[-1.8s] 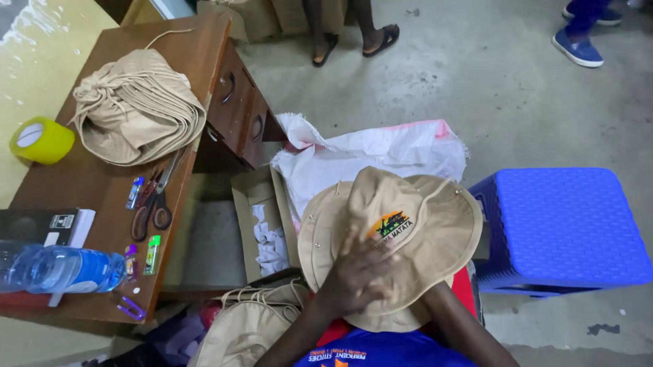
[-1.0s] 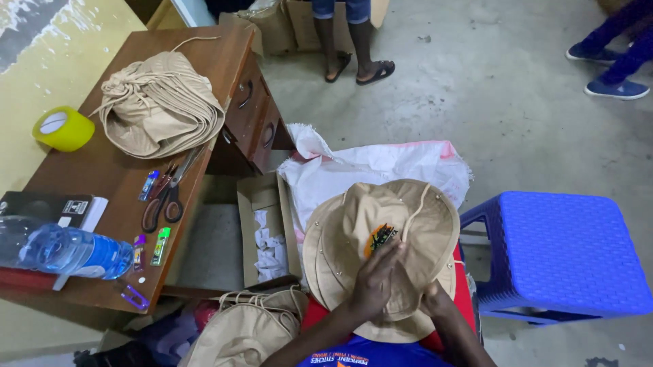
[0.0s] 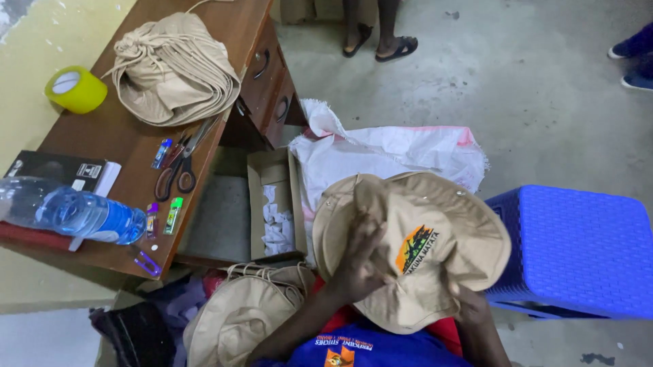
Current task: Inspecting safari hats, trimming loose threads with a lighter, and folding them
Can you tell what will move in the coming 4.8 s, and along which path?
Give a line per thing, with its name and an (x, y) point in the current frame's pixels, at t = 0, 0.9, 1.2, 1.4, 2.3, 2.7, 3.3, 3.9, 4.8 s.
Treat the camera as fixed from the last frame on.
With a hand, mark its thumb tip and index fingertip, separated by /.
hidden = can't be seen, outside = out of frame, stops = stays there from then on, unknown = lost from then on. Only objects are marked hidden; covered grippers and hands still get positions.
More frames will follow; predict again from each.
beige safari hat with embroidered logo: (423, 250) (429, 235) (457, 240) (461, 240) (443, 236) (444, 237) (441, 243) stops
purple thread snips: (147, 263) (147, 263) (149, 244) (183, 245) (392, 252) (396, 252) hidden hidden hidden
left hand: (380, 267)/(378, 223) (267, 220)/(262, 219) (147, 240)/(139, 244) (147, 261)/(146, 259) (396, 257)/(395, 228) (399, 253)/(398, 232) (408, 263)/(406, 245) (401, 265)/(401, 246) (405, 255)/(405, 239)
right hand: (446, 283)/(436, 271) (441, 256)/(438, 241) (437, 269)/(441, 261) (436, 269)/(444, 265) (426, 270)/(423, 245) (432, 278)/(413, 267) (421, 285)/(405, 274) (420, 287)/(408, 277) (416, 293)/(403, 279)

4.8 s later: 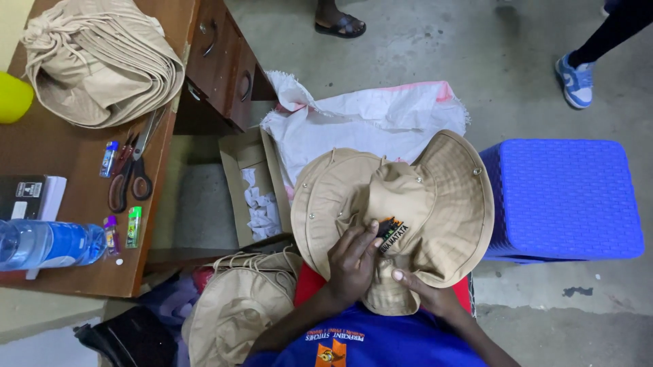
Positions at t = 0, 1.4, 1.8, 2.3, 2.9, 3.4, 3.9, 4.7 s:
left hand: (379, 238)/(378, 222) (358, 240)/(375, 225) (361, 235)/(374, 228) (364, 233)/(376, 223) (364, 235)/(376, 223) (370, 239)/(383, 229) (366, 233)/(379, 224) (375, 235)/(384, 225)
right hand: (396, 273)/(383, 258) (414, 265)/(406, 243) (414, 258)/(406, 241) (413, 262)/(406, 239) (416, 260)/(406, 240) (413, 260)/(405, 239) (415, 255)/(408, 235) (418, 256)/(408, 239)

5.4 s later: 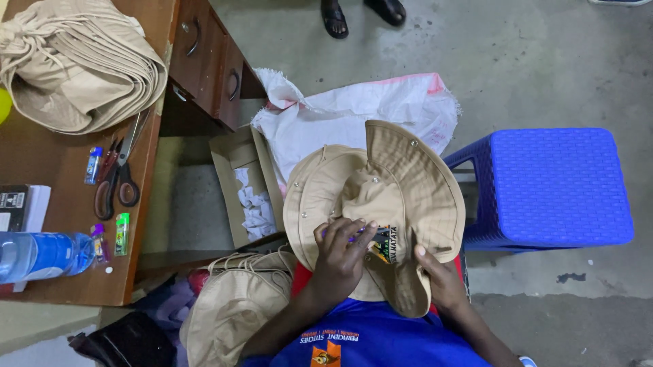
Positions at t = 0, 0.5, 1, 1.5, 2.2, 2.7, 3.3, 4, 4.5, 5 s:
left hand: (362, 240)/(373, 224) (363, 231)/(372, 216) (365, 228)/(371, 220) (366, 228)/(371, 218) (364, 234)/(370, 219) (365, 235)/(373, 221) (367, 239)/(375, 222) (366, 231)/(375, 226) (371, 232)/(376, 222) (379, 244)/(383, 227)
right hand: (419, 247)/(405, 232) (417, 243)/(402, 233) (417, 244)/(401, 237) (413, 243)/(400, 232) (400, 244)/(396, 228) (400, 242)/(397, 222) (387, 246)/(396, 220) (393, 236)/(399, 211) (392, 237)/(404, 213) (397, 233)/(411, 217)

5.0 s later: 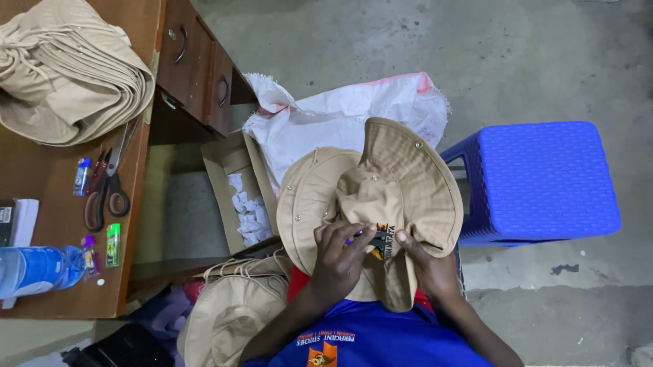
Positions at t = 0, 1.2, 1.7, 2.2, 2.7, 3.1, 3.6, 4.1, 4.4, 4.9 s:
left hand: (372, 245)/(376, 227) (369, 241)/(375, 224) (371, 241)/(376, 225) (372, 237)/(377, 222) (369, 232)/(373, 222) (369, 229)/(378, 222) (369, 231)/(377, 222) (372, 235)/(379, 223) (372, 234)/(379, 221) (375, 241)/(380, 224)
right hand: (390, 233)/(404, 216) (398, 230)/(399, 215) (398, 226)/(402, 209) (399, 229)/(402, 211) (402, 233)/(401, 215) (404, 231)/(406, 214) (405, 231)/(407, 209) (408, 229)/(406, 207) (405, 229)/(404, 210) (407, 220)/(410, 202)

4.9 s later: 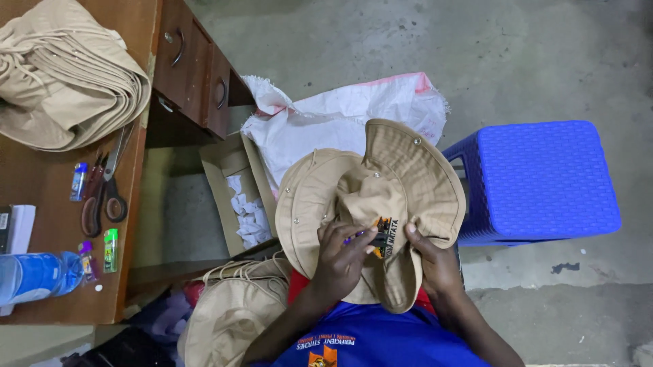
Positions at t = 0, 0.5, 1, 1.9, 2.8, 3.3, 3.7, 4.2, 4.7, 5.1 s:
right hand: (404, 222)/(407, 203) (403, 220)/(408, 202) (404, 219)/(405, 206) (408, 218)/(415, 202) (407, 216)/(411, 198) (403, 216)/(409, 199) (414, 215)/(417, 201) (417, 211)/(419, 197) (413, 210)/(413, 197) (412, 208)/(414, 196)

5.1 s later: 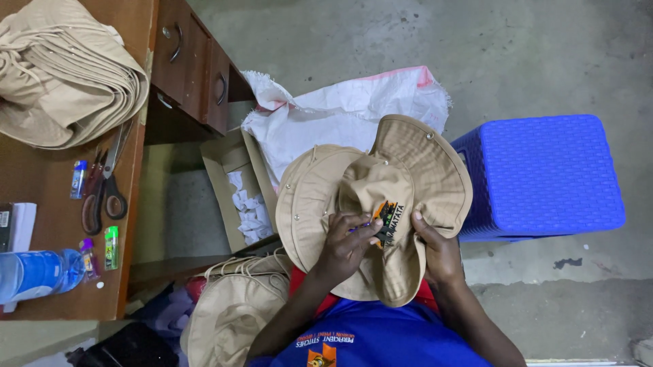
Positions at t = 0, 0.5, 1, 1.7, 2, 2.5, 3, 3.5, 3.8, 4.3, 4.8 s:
purple thread snips: (359, 227) (359, 227) (360, 225) (350, 215) (358, 222) (360, 234) (352, 231) (354, 235) (351, 231) stops
left hand: (376, 238)/(382, 222) (374, 238)/(381, 225) (372, 233)/(382, 225) (365, 223)/(365, 209) (368, 232)/(371, 214) (370, 239)/(373, 228) (365, 235)/(371, 228) (366, 239)/(368, 224) (363, 237)/(364, 223) (367, 237)/(374, 232) (365, 238)/(368, 225)
right hand: (413, 206)/(415, 193) (413, 209)/(414, 194) (413, 208)/(412, 194) (402, 285)/(393, 245) (409, 233)/(420, 217) (422, 223)/(428, 224) (413, 235)/(411, 224) (405, 232)/(403, 210) (408, 230)/(408, 212) (402, 232)/(399, 213) (411, 222)/(408, 210)

